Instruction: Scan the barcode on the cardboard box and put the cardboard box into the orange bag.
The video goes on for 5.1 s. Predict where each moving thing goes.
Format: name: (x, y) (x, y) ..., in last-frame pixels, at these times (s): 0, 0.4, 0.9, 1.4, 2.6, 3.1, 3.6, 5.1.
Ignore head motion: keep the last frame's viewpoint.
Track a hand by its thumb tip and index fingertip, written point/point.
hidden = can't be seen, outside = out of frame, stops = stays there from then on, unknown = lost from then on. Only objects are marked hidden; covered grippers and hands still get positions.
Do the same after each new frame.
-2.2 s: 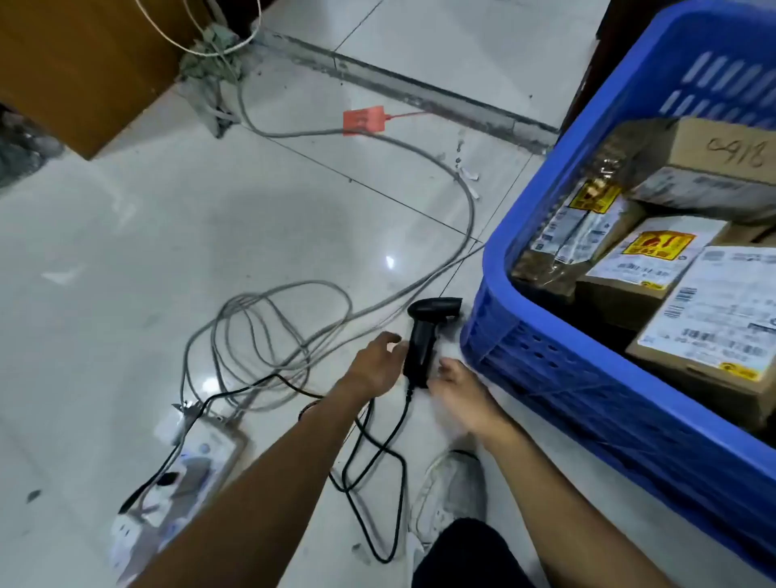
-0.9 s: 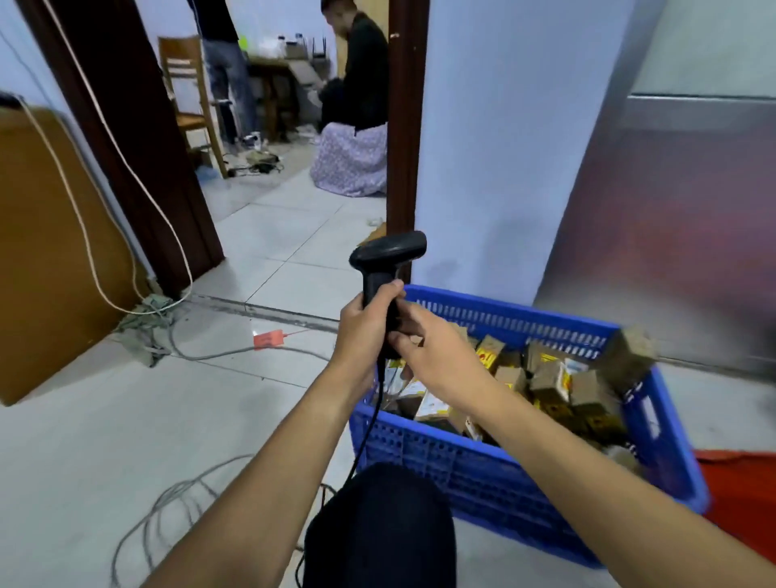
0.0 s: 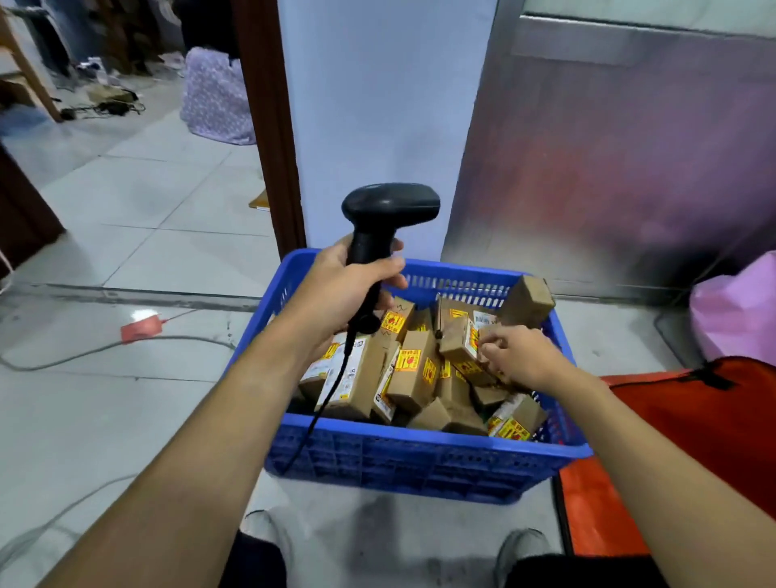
black barcode scanner: (380, 236) (384, 255) (396, 267) (374, 246) (383, 249) (401, 251) (408, 267) (409, 279)
small cardboard box with yellow fragile stickers: (415, 367) (415, 367) (413, 363) (423, 332) (445, 260) (470, 254) (513, 281) (521, 284)
left hand: (397, 258)/(398, 245) (393, 276)/(397, 270) (403, 289)/(407, 277) (389, 267)/(387, 265) (410, 254)/(407, 251) (422, 263)/(416, 262) (431, 281)/(424, 298) (438, 293)/(432, 311)
right hand: (483, 345)/(480, 351) (416, 378)/(434, 367) (399, 388)/(433, 374) (410, 345)/(435, 340) (478, 272)/(454, 268) (448, 299)/(462, 284) (494, 323)/(508, 303) (500, 322)/(518, 301)

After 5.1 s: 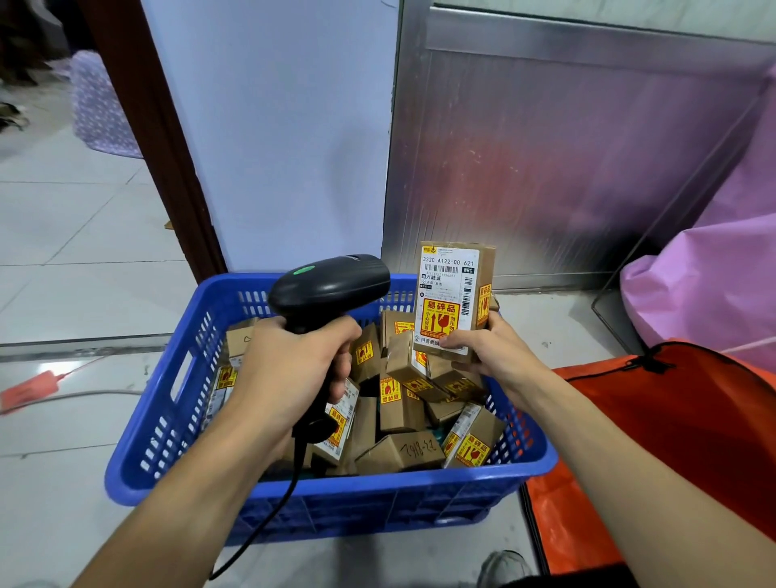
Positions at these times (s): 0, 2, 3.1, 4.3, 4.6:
black barcode scanner: (321, 313) (573, 354) (498, 349) (204, 332) (218, 332)
small cardboard box with yellow fragile stickers: (453, 299) (647, 485) (662, 481) stops
cardboard box with large white label: (291, 455) (291, 455) (291, 455) (267, 420) (270, 403)
left hand: (356, 327)/(349, 351) (592, 356)/(582, 370) (500, 359)/(497, 364) (217, 334)/(221, 340) (233, 340)/(239, 349)
right hand: (439, 341)/(455, 315) (655, 498)/(637, 500) (583, 408)/(578, 423) (265, 448)/(295, 450) (298, 375)/(315, 386)

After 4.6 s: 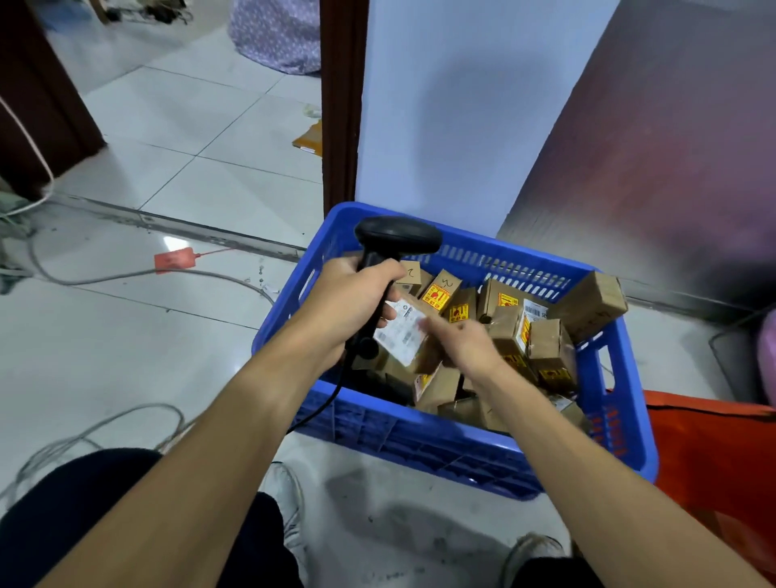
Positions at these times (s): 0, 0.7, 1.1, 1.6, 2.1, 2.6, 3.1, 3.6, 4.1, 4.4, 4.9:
black barcode scanner: (388, 257) (406, 309) (407, 307) (424, 303) (444, 288) (452, 292) (455, 299) (494, 290) (750, 329) (762, 432) (714, 438)
cardboard box with large white label: (409, 333) (529, 343) (542, 297) (569, 280) (583, 292) (571, 302) (568, 302) (589, 299) outside outside (732, 571)
left hand: (399, 268)/(399, 278) (446, 301)/(447, 326) (453, 273)/(461, 291) (464, 282)/(469, 301) (477, 301)/(471, 319) (491, 314)/(467, 339) (494, 321)/(464, 345) (532, 316)/(513, 328) outside/(753, 359) outside/(762, 451) (738, 444)/(703, 461)
right hand: (423, 316)/(430, 331) (569, 274)/(533, 299) (607, 263)/(569, 267) (540, 289)/(536, 285) (558, 308)/(580, 286) (551, 318)/(569, 293) (552, 316)/(574, 297) (570, 311)/(594, 294) outside outside (720, 578)/(714, 584)

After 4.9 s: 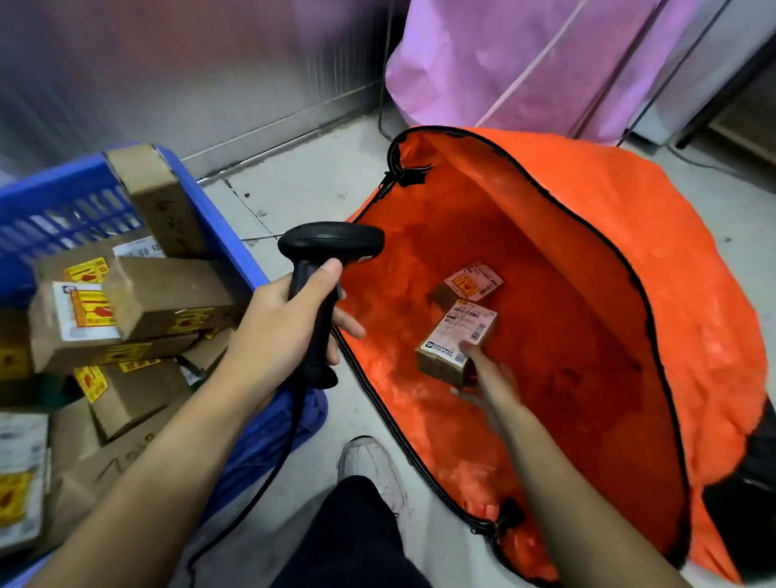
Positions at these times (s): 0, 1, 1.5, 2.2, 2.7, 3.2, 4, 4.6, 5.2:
black barcode scanner: (324, 269) (355, 256) (349, 248) (351, 251) outside hidden outside outside hidden
cardboard box with large white label: (457, 341) (514, 290) (480, 261) (469, 251) stops
cardboard box with white label and fragile stickers: (22, 479) (22, 479) (22, 479) (22, 479) (22, 479) (22, 479) outside outside outside
left hand: (339, 260)/(342, 298) (374, 254)/(352, 301) (365, 249)/(343, 297) (369, 251)/(352, 300) outside unknown
right hand: (459, 348)/(461, 354) (531, 291)/(515, 307) (478, 262)/(474, 287) (415, 304)/(407, 309) (159, 313)/(162, 353) outside outside outside unknown

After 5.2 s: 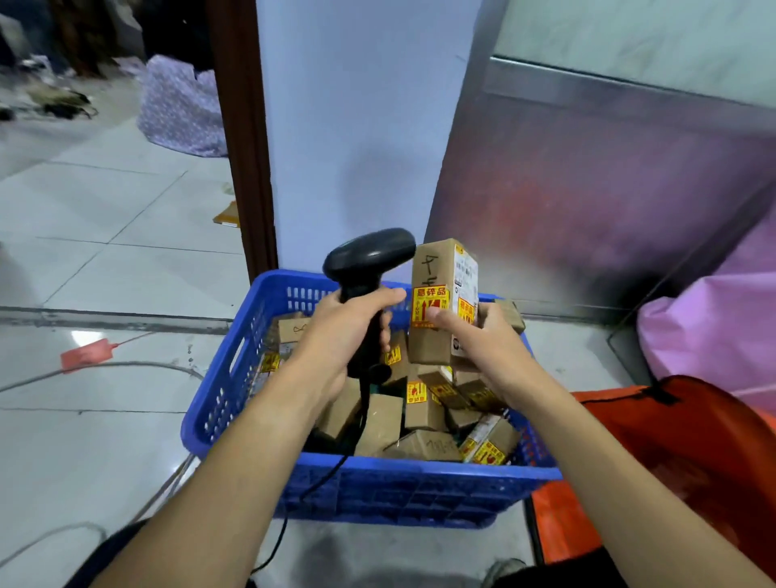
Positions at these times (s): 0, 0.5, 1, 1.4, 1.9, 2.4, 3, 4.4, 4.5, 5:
black barcode scanner: (365, 276) (416, 310) (388, 288) (392, 292) (403, 302) (406, 304) (409, 311) (410, 325) stops
cardboard box with white label and fragile stickers: (444, 302) (475, 320) (468, 301) (482, 315) (496, 317) (496, 322) (499, 323) (513, 331) stops
left hand: (403, 292)/(393, 302) (445, 317)/(428, 321) (439, 295)/(419, 308) (433, 302)/(417, 314) (424, 318)/(419, 331) (430, 319)/(426, 342) (437, 326)/(431, 346) (434, 343)/(427, 365) stops
right hand: (428, 308)/(455, 306) (457, 328)/(484, 318) (491, 319)/(491, 302) (479, 328)/(460, 322) (479, 332)/(493, 313) (480, 334)/(496, 316) (482, 334)/(494, 313) (496, 344)/(500, 334) stops

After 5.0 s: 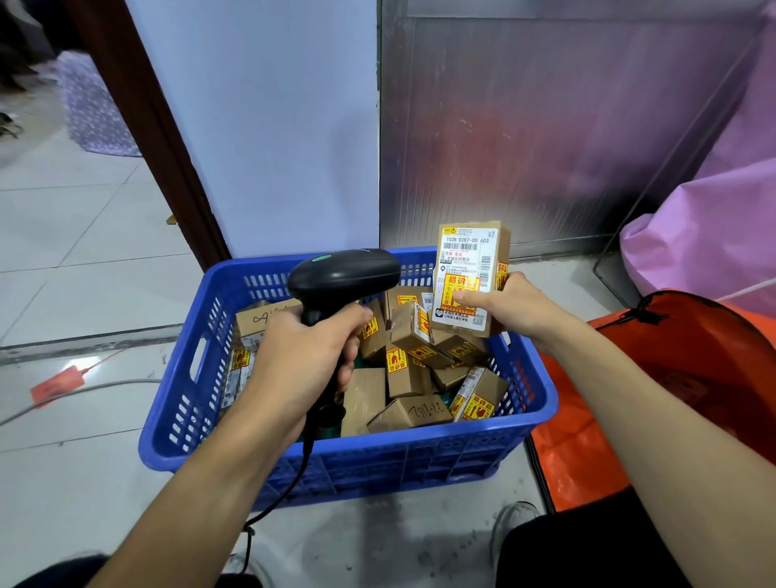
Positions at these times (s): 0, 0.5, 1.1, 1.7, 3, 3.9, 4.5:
black barcode scanner: (336, 293) (334, 292) (332, 288) (414, 294) (533, 370) (390, 280) (264, 251)
cardboard box with white label and fragile stickers: (470, 278) (469, 279) (465, 279) (552, 265) (694, 469) (722, 442) hidden
left hand: (369, 308)/(360, 333) (366, 306)/(360, 330) (365, 305)/(361, 326) (427, 305)/(433, 303) (557, 360)/(533, 381) (401, 281)/(406, 296) (279, 251)/(286, 259)
right hand: (456, 296)/(471, 282) (458, 296)/(461, 282) (455, 297)/(456, 281) (513, 272)/(532, 272) (688, 484)/(667, 490) (544, 344)/(540, 351) (394, 393)/(388, 356)

